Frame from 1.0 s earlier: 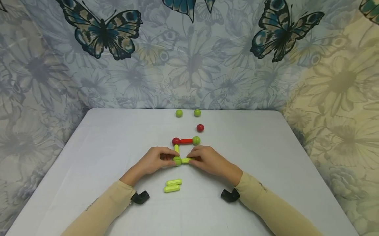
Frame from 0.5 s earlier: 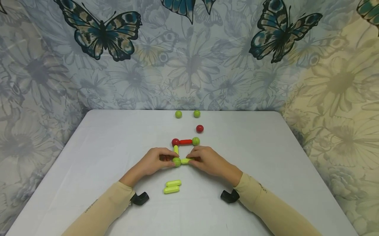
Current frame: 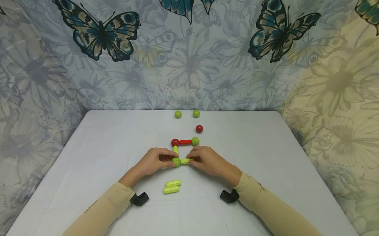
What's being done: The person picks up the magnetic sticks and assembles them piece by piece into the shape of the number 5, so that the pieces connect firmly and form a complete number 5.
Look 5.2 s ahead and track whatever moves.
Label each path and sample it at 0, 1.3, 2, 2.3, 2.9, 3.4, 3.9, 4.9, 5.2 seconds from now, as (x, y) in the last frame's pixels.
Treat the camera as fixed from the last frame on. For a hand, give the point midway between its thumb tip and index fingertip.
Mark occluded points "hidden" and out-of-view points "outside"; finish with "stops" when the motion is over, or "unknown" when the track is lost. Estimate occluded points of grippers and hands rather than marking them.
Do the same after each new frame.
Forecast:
red magnetic ball: (199, 129) (199, 129) (199, 129) (199, 129) (199, 130) (202, 130) (205, 132) (207, 136) (206, 137)
right hand: (192, 162) (210, 125) (206, 128) (205, 129) (205, 130) (208, 131) (210, 132) (212, 137) (212, 138)

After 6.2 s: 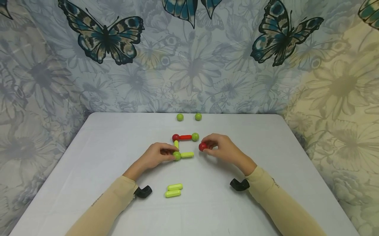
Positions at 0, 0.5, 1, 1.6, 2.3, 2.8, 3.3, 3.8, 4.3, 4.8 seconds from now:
red magnetic ball: (203, 147) (200, 152) stops
yellow-green magnetic stick: (175, 187) (175, 187) (175, 187) (175, 187) (175, 187) (175, 187) (175, 187) (176, 187) (176, 181) (180, 174)
left hand: (182, 155) (182, 155) (182, 155) (182, 155) (182, 153) (179, 173) (179, 187) (180, 189) (181, 183) (186, 175)
right hand: (208, 148) (205, 152) stops

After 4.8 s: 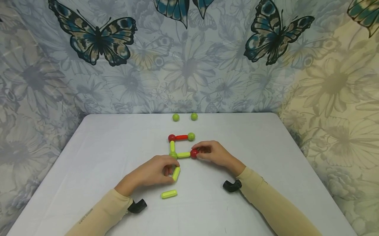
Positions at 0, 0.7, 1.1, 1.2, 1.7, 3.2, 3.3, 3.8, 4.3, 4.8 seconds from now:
yellow-green magnetic stick: (176, 174) (188, 167) (193, 164) (193, 164) (195, 164) stops
left hand: (182, 175) (194, 168) (198, 165) (199, 165) (201, 165) (192, 149) (187, 143) (175, 118) (177, 114) (180, 119)

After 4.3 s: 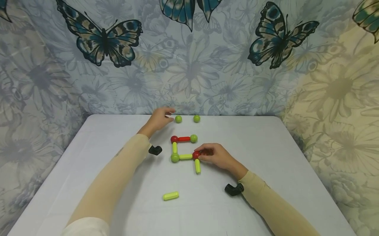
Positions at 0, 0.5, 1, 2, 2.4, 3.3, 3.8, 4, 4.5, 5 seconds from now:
green magnetic ball: (178, 119) (179, 120) (178, 119) (176, 124) (179, 130) (183, 140) (189, 160) (195, 167) (198, 176) (199, 180)
left hand: (180, 115) (183, 121) (183, 120) (181, 123) (184, 131) (189, 141) (195, 162) (200, 169) (203, 179) (205, 183)

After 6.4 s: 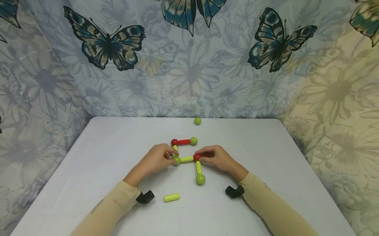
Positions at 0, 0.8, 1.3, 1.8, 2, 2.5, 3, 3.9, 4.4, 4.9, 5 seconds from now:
yellow-green magnetic stick: (172, 197) (172, 197) (172, 197) (172, 197) (172, 197) (172, 197) (174, 190) (182, 177) (186, 178) stops
left hand: (184, 161) (183, 160) (177, 159) (177, 175) (179, 183) (176, 200) (177, 193) (187, 179) (190, 180) stops
right hand: (202, 157) (202, 157) (206, 153) (209, 168) (207, 173) (205, 179) stops

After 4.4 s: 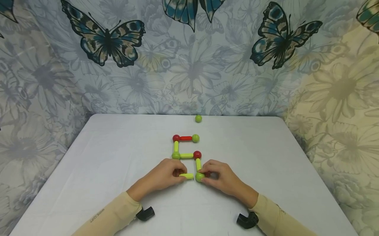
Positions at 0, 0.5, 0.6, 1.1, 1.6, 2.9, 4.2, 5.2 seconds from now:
green magnetic ball: (198, 119) (198, 119) (198, 119) (198, 119) (198, 119) (198, 119) (199, 120) (189, 124)
left hand: (191, 178) (192, 179) (192, 179) (192, 179) (192, 160) (199, 116) (204, 119) (193, 124)

